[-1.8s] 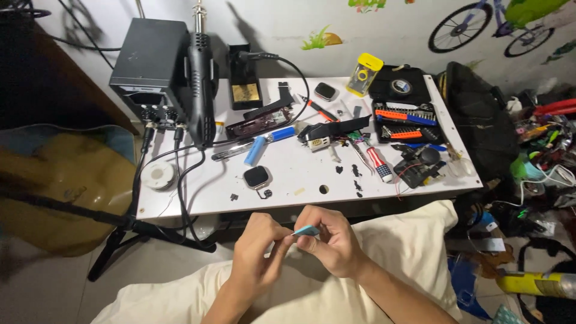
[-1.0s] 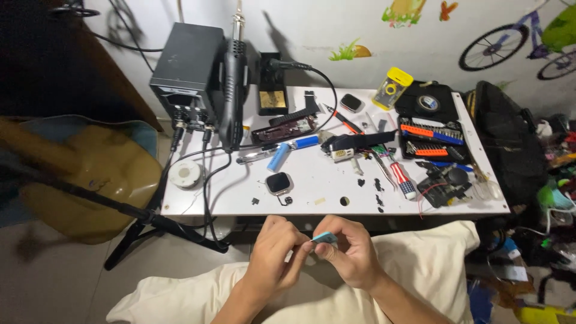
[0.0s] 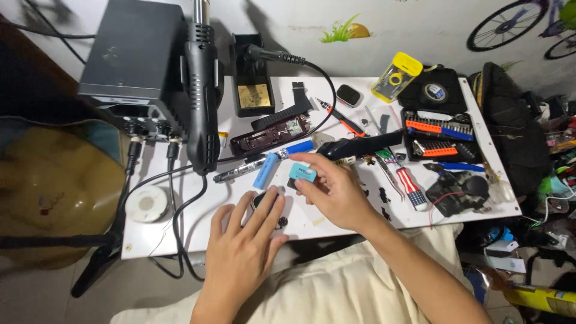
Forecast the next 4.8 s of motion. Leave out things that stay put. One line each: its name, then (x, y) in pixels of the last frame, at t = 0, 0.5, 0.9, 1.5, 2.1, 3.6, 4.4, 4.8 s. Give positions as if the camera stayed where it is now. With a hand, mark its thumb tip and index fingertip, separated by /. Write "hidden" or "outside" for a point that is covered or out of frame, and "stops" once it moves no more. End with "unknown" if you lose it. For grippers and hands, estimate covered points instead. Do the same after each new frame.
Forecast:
teal-handled pry blade: (301, 175) (302, 181) (298, 184) (301, 192) (298, 193) (297, 193) (294, 190) (294, 186)
silver smartwatch body with dangling part: (263, 202) (263, 202) (273, 206) (275, 208) (276, 209) (269, 209) (271, 209) (275, 208)
left hand: (287, 233)/(282, 197) (289, 236)/(282, 197) (274, 214)/(269, 196) (283, 208)/(273, 199) (282, 208)/(270, 206) (277, 211)/(258, 205) (275, 212)/(259, 205) (281, 211)/(263, 200)
right hand: (298, 182)/(290, 160) (291, 190)/(297, 190) (289, 193)/(307, 193) (292, 200)/(314, 199) (288, 199)/(307, 196) (289, 199)/(311, 199) (285, 194)/(304, 196) (286, 187)/(297, 200)

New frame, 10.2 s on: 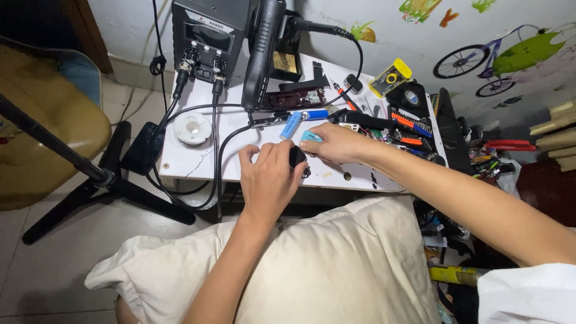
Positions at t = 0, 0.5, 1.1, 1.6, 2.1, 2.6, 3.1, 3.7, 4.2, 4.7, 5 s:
teal-handled pry blade: (311, 138) (312, 144) (316, 162) (315, 166) (311, 171) (313, 159) (312, 164) (314, 167) (316, 164) (307, 176) (324, 170)
silver smartwatch body with dangling part: (295, 157) (290, 159) (291, 171) (290, 176) (292, 167) (292, 170) (291, 172) (291, 175) (287, 179) (291, 173) (290, 170)
right hand: (303, 145)/(312, 157) (302, 148)/(309, 155) (308, 164)/(312, 166) (308, 165)/(308, 161) (304, 172)/(309, 169) (306, 163)/(302, 157) (304, 168)/(308, 165) (307, 171)/(310, 170) (306, 164)/(313, 165) (302, 175)/(306, 164) (313, 168)/(321, 167)

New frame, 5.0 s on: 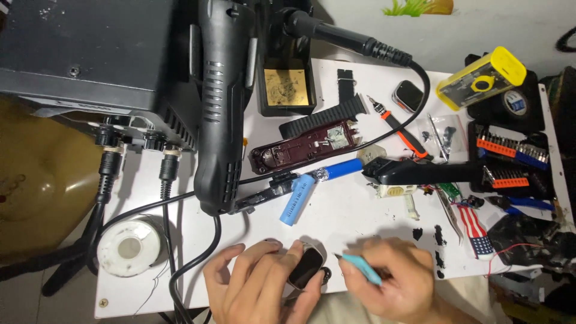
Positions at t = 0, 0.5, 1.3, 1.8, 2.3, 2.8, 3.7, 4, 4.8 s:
teal-handled pry blade: (360, 267) (353, 243) (340, 257) (339, 256) (360, 228) (365, 249) (372, 252) (387, 263) outside
silver smartwatch body with dangling part: (306, 265) (308, 257) (306, 252) stops
left hand: (320, 265)/(301, 250) (326, 266)/(304, 232) (314, 270)/(315, 271) (311, 276)/(316, 273) (290, 269)/(301, 259) (294, 271)/(298, 264) (279, 270)/(296, 264) (288, 283)/(296, 277) outside
right hand: (342, 261)/(355, 259) (343, 251)/(346, 258) (328, 263)/(331, 259) (325, 261)/(329, 254) (349, 236)/(358, 236) (358, 255)/(372, 253) (366, 260)/(377, 255) (375, 271)/(379, 280) outside

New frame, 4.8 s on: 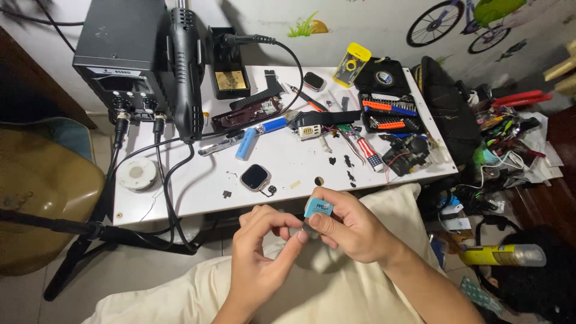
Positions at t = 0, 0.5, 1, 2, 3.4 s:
teal-handled pry blade: (317, 210) (326, 228) (321, 232) (322, 182) (317, 161)
left hand: (305, 232)/(301, 229) (309, 246)/(302, 252) (301, 251)/(295, 258) (227, 201)/(229, 203) (259, 188)/(244, 173)
right hand: (309, 217)/(316, 225) (317, 234)/(322, 242) (313, 238)/(319, 247) (315, 181)/(316, 182) (275, 166)/(263, 155)

